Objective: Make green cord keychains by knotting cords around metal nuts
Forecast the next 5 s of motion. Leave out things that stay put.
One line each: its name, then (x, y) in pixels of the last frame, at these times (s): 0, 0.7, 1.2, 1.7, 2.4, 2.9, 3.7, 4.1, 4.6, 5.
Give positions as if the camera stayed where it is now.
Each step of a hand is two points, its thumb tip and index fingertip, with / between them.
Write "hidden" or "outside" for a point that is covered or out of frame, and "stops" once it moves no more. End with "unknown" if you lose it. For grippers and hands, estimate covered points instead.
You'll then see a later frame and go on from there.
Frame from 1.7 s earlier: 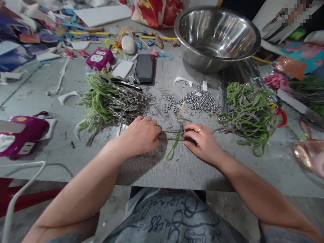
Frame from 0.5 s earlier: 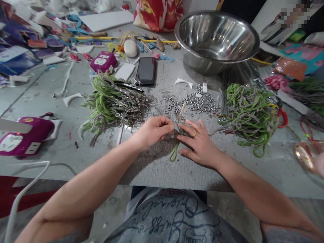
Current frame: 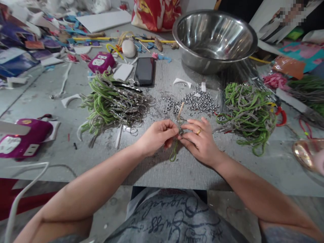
left hand: (180, 129)/(177, 134) (181, 136)/(182, 138) (182, 136)/(181, 140) (180, 138)/(182, 140) (177, 139)/(179, 141) (179, 138)/(178, 142) (178, 143)/(181, 139) (175, 140)/(180, 139) (176, 137)/(178, 140) (178, 135)/(179, 139)
right hand: (181, 140)/(182, 141) (186, 136)/(183, 139) (186, 136)/(186, 140) (185, 138)/(184, 140) (184, 139)/(184, 141) (184, 139)/(185, 143) (188, 137)/(189, 141) (186, 139)/(186, 140) (186, 138)/(185, 141) (181, 140)/(181, 136)

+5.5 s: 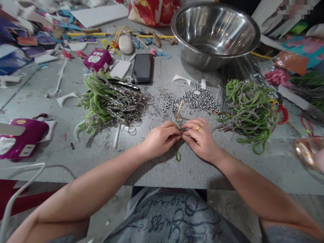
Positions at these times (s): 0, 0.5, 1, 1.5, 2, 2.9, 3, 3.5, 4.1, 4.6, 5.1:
left hand: (179, 136)/(181, 138) (176, 140)/(178, 143) (177, 140)/(177, 142) (178, 140)/(178, 141) (179, 144)/(181, 138) (176, 139)/(179, 141) (174, 141)/(180, 141) (176, 136)/(177, 140) (178, 138)/(181, 133) (179, 135)/(181, 138) (176, 138)/(178, 140)
right hand: (183, 136)/(181, 139) (184, 139)/(185, 142) (183, 140)/(184, 141) (183, 138)/(184, 141) (189, 136)/(190, 140) (184, 141)/(185, 143) (184, 142)/(185, 143) (185, 140)/(185, 142) (184, 136)/(183, 138) (185, 135)/(185, 137) (183, 139)/(184, 141)

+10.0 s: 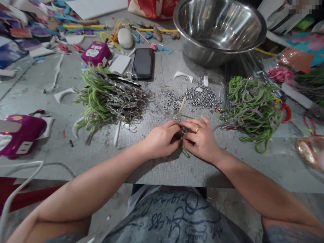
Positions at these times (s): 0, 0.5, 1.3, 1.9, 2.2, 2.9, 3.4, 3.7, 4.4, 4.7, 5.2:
left hand: (178, 140)/(181, 137) (178, 138)/(181, 137) (179, 138)/(181, 137) (173, 137)/(180, 134) (172, 134)/(171, 137) (169, 136)/(178, 131) (168, 134)/(175, 132) (170, 137)/(179, 135) (176, 140)/(178, 136) (178, 141)/(177, 137) (178, 138)/(176, 137)
right hand: (183, 138)/(183, 141) (186, 137)/(186, 140) (190, 134)/(190, 137) (194, 130)/(196, 135) (195, 130)/(196, 134) (194, 131)/(188, 131) (190, 135)/(182, 133) (187, 137)/(182, 136) (195, 135)/(188, 138) (193, 145)/(189, 145) (185, 141)/(187, 143)

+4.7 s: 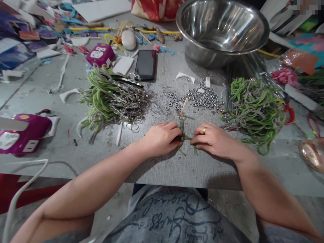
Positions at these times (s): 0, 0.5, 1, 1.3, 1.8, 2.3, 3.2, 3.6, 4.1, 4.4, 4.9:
left hand: (180, 141)/(179, 137) (179, 138)/(178, 137) (180, 139)/(177, 138) (179, 139)/(178, 138) (179, 138)/(178, 137) (179, 139)/(177, 137) (180, 138)/(179, 136) (186, 140)/(180, 132) (188, 146)/(179, 133) stops
right hand: (195, 146)/(191, 145) (187, 142)/(189, 144) (183, 135)/(182, 136) (184, 138)/(181, 137) (184, 136)/(182, 137) (185, 135)/(184, 137) (185, 143)/(187, 132) (188, 143)/(186, 132) (193, 134)/(189, 128) (186, 130)/(187, 132) (184, 130)/(186, 132)

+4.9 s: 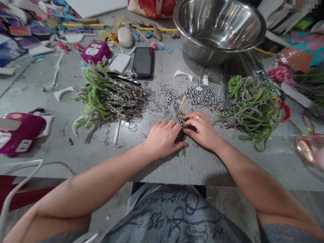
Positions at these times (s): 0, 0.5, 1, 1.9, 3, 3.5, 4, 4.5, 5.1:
left hand: (186, 144)/(178, 132) (185, 152)/(178, 132) (183, 145)/(178, 131) (171, 135)/(175, 133) (171, 133)/(179, 133) (182, 139)/(183, 132) (181, 130)/(180, 133) (183, 131)/(183, 133) (183, 136)/(186, 125)
right hand: (182, 129)/(184, 130) (187, 122)/(189, 125) (189, 124)/(186, 123) (184, 138)/(182, 139) (182, 151)/(187, 153) (185, 132)/(185, 135) (187, 130)/(189, 134) stops

